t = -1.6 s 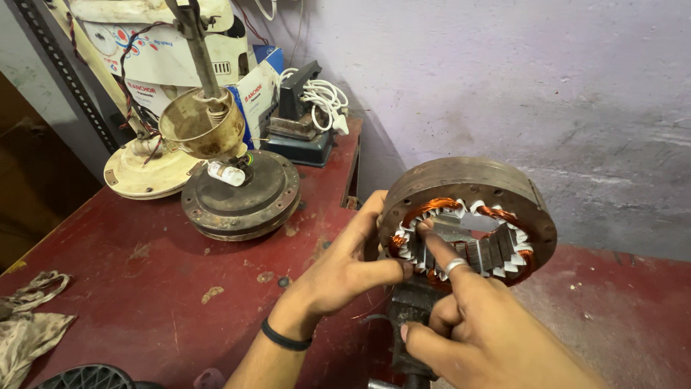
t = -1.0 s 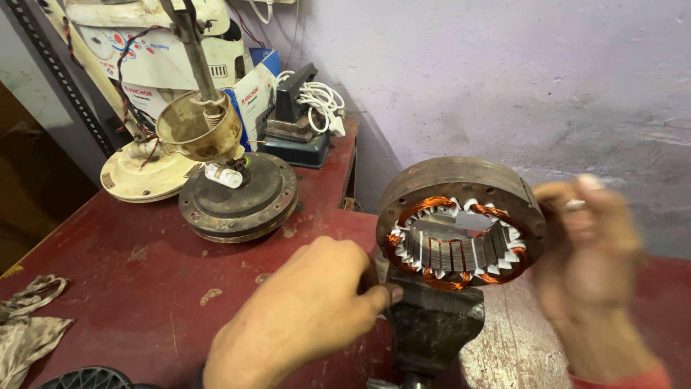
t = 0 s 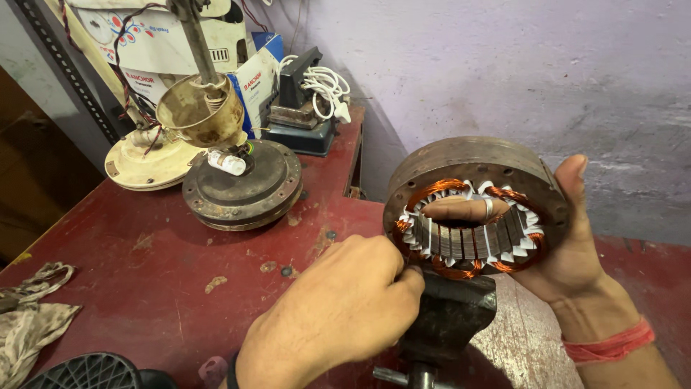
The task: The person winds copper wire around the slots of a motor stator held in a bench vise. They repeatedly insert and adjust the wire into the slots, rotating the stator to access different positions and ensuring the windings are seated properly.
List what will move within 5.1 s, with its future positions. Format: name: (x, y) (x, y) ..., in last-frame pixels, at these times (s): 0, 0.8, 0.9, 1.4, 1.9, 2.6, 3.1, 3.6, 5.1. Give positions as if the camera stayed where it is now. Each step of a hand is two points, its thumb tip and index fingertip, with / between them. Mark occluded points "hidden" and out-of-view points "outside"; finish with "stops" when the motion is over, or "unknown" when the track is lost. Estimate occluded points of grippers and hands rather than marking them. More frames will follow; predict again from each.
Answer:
thin copper wire strand: hidden hidden hidden hidden (432, 270) (440, 272) hidden hidden (394, 293)
left hand: (413, 276)/(385, 302) (394, 293)/(365, 309) (398, 300)/(369, 312) (432, 255)/(416, 162) (427, 269)/(434, 192) (431, 271)/(437, 193) (425, 269)/(437, 190) (385, 245)/(431, 199) (411, 259)/(432, 200)
right hand: (586, 162)/(451, 189) (584, 269)/(451, 208) (535, 290)/(442, 214) (452, 259)/(455, 206) (444, 269)/(450, 217) (451, 276)/(451, 221) (680, 212)/(646, 183) (394, 316)/(391, 267) (400, 300)/(405, 290)

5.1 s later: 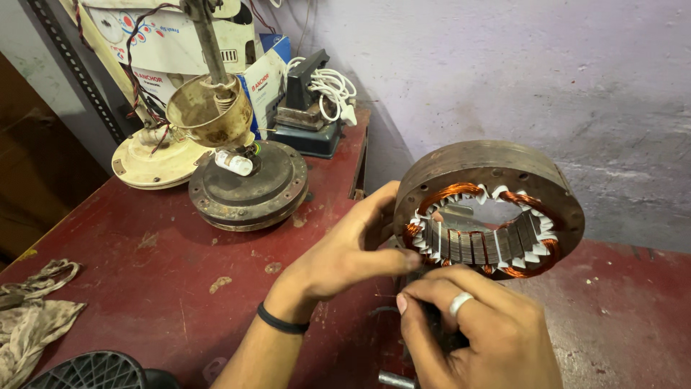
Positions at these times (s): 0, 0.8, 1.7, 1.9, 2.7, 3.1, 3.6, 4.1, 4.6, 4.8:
thin copper wire strand: (397, 297) (382, 334) (374, 311) (373, 311) (358, 338) (355, 353) hidden hidden hidden hidden
left hand: (414, 263)/(436, 204) (425, 274)/(443, 207) (413, 247)/(423, 188) (408, 235)/(414, 173) (409, 282)/(416, 203) (409, 278)/(418, 204) (411, 281)/(414, 205) (414, 282)/(419, 211) (411, 288)/(418, 215) (427, 300)/(417, 209)
right hand: (403, 304)/(408, 294) (522, 285)/(621, 178) (445, 264)/(442, 247) (432, 247)/(431, 229) (428, 273)/(510, 228) (429, 275)/(496, 226) (433, 274)/(457, 220) (433, 289)/(444, 239) (552, 304)/(571, 253) outside/(604, 380)

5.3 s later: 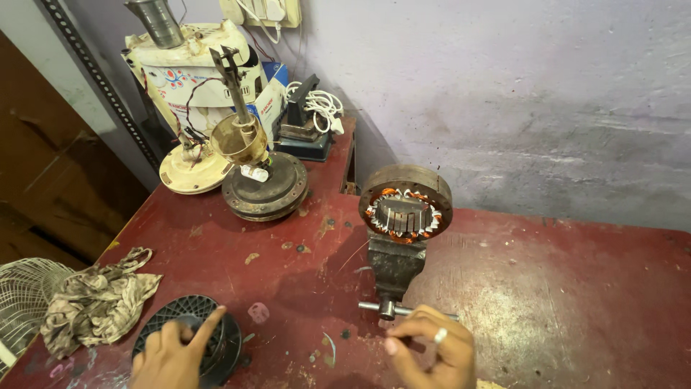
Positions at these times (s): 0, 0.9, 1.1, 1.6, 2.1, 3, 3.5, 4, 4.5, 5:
black plastic wire spool: (190, 339) (248, 232) (251, 236) (170, 240) (163, 246) (108, 334) (145, 241) (214, 242) (93, 321) (206, 351)
left hand: outside/(216, 309) (201, 238)/(221, 235) (212, 240)/(221, 236) (152, 232)/(116, 216) (164, 265)/(126, 221) (96, 313)/(74, 273) (152, 258)/(79, 216) (209, 256)/(163, 225) (146, 324)/(91, 276) (222, 357)/(201, 316)
right hand: (389, 337)/(391, 338) (305, 345)/(301, 282) (310, 316)/(306, 300) (384, 291)/(372, 307) (401, 284)/(390, 289) (415, 284)/(413, 285) (349, 333)/(373, 268) (273, 311)/(270, 309) (361, 370)/(372, 380) (412, 332)/(415, 314)

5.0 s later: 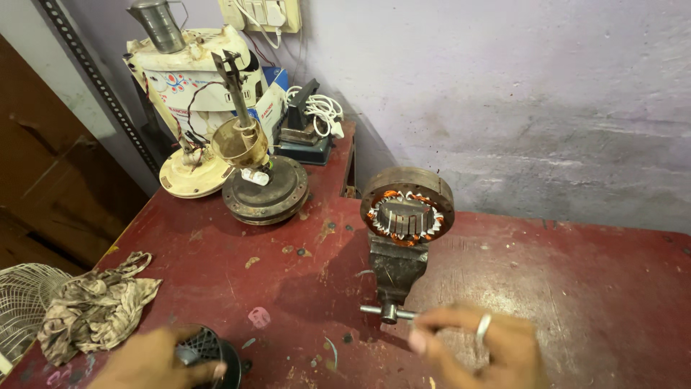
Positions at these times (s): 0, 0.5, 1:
black plastic wire spool: (203, 361) (174, 336) (174, 336)
left hand: (220, 369)/(198, 326) (373, 233)/(367, 172) (372, 227)/(378, 188)
right hand: (417, 339)/(419, 321) (372, 236)/(385, 234) (388, 265)/(393, 266)

